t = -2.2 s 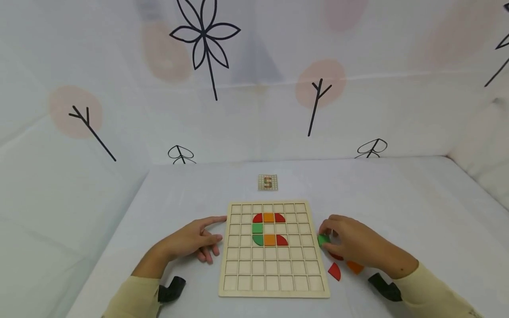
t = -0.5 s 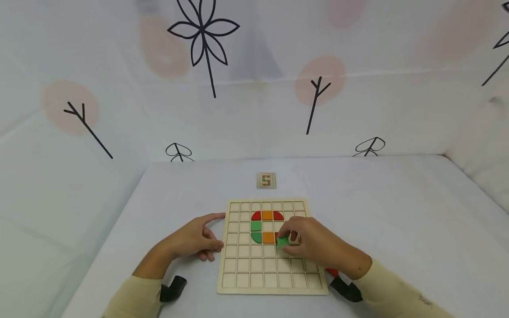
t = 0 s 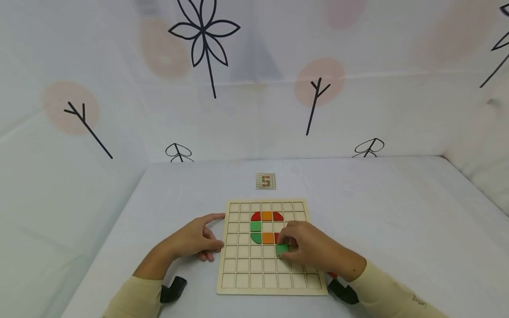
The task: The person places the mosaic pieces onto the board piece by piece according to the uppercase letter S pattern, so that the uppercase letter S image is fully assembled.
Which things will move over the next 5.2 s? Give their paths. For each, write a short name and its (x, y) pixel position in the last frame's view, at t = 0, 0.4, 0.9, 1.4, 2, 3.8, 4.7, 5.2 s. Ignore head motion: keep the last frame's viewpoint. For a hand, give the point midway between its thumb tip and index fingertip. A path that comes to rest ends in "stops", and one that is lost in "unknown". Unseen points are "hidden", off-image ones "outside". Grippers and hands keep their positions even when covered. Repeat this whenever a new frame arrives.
red quarter-circle tile: hidden hidden hidden hidden hidden (332, 251) (302, 247) (286, 257)
right hand: (287, 254) (286, 254) (285, 254) (285, 255) (308, 237) (340, 259) (308, 254) (292, 262)

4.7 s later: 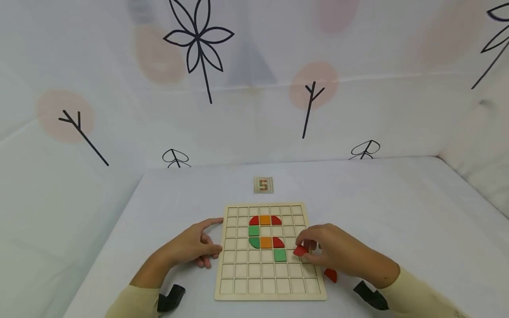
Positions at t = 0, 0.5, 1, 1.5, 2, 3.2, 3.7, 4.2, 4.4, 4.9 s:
red quarter-circle tile: (300, 251) (284, 261) (282, 267) stops
right hand: (306, 257) (290, 266) (287, 270) (284, 272) (284, 271) (284, 271) (284, 270) (311, 251) (324, 249) (350, 262)

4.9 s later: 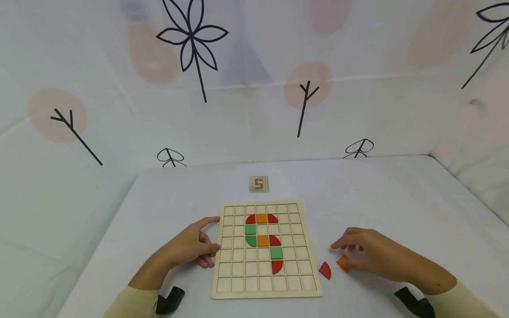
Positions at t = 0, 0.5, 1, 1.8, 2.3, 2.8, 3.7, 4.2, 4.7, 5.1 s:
orange square tile: (344, 263) (344, 263) (342, 260) (321, 246) (297, 241) (277, 238) (263, 259) (263, 265) stops
right hand: (344, 260) (348, 268) (348, 267) (328, 253) (302, 247) (282, 242) (267, 263) (268, 269) stops

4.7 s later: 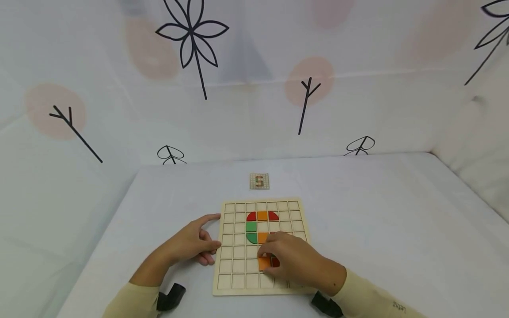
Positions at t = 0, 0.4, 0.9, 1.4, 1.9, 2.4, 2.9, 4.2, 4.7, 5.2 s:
red quarter-circle tile: (326, 269) (326, 269) (326, 269) (326, 269) (326, 269) (325, 267) (325, 268) (325, 273) (325, 266) (296, 250)
right hand: (267, 268) (267, 269) (267, 269) (290, 257) (326, 264) (333, 272) (332, 274) (331, 279) (331, 270) (305, 254)

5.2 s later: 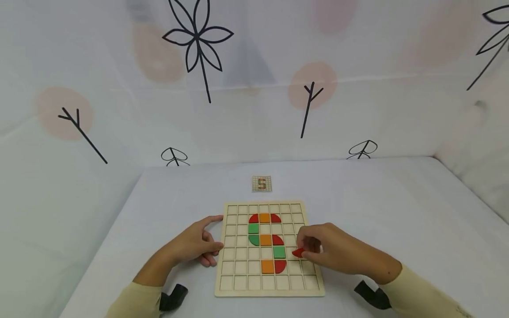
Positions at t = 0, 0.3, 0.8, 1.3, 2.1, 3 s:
red quarter-circle tile: (298, 253) (278, 244) (258, 241) (254, 252) (254, 256) (254, 261)
right hand: (307, 256) (285, 248) (263, 245) (258, 254) (260, 256) (259, 262)

